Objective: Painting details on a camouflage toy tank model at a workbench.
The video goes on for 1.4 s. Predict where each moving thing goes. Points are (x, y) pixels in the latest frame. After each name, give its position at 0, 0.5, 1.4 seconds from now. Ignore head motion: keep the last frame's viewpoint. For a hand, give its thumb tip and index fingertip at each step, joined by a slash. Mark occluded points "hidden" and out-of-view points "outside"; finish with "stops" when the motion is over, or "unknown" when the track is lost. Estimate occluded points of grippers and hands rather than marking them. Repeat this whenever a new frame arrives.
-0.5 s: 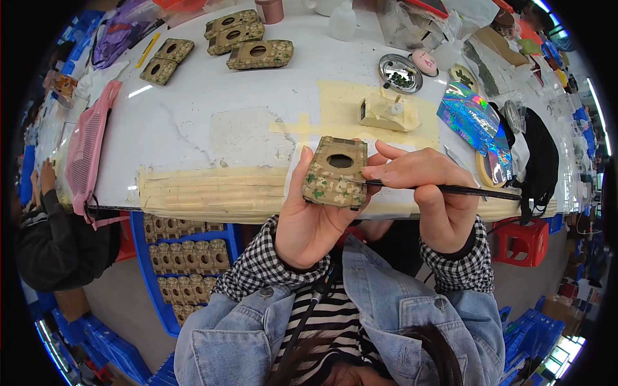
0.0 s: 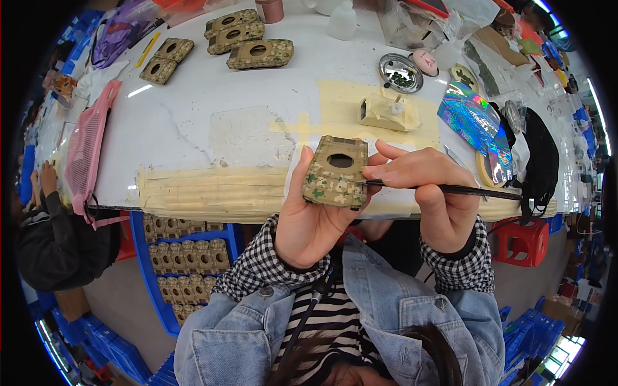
camouflage toy tank hull: (336, 172) (334, 173) (101, 261)
thin black paintbrushes: (442, 189) (479, 168) (513, 181)
left hand: (295, 151)/(350, 140) (289, 150)/(338, 127) (98, 284)/(87, 249)
right hand: (412, 190)/(390, 174) (492, 173)/(454, 140) (509, 148)/(494, 137)

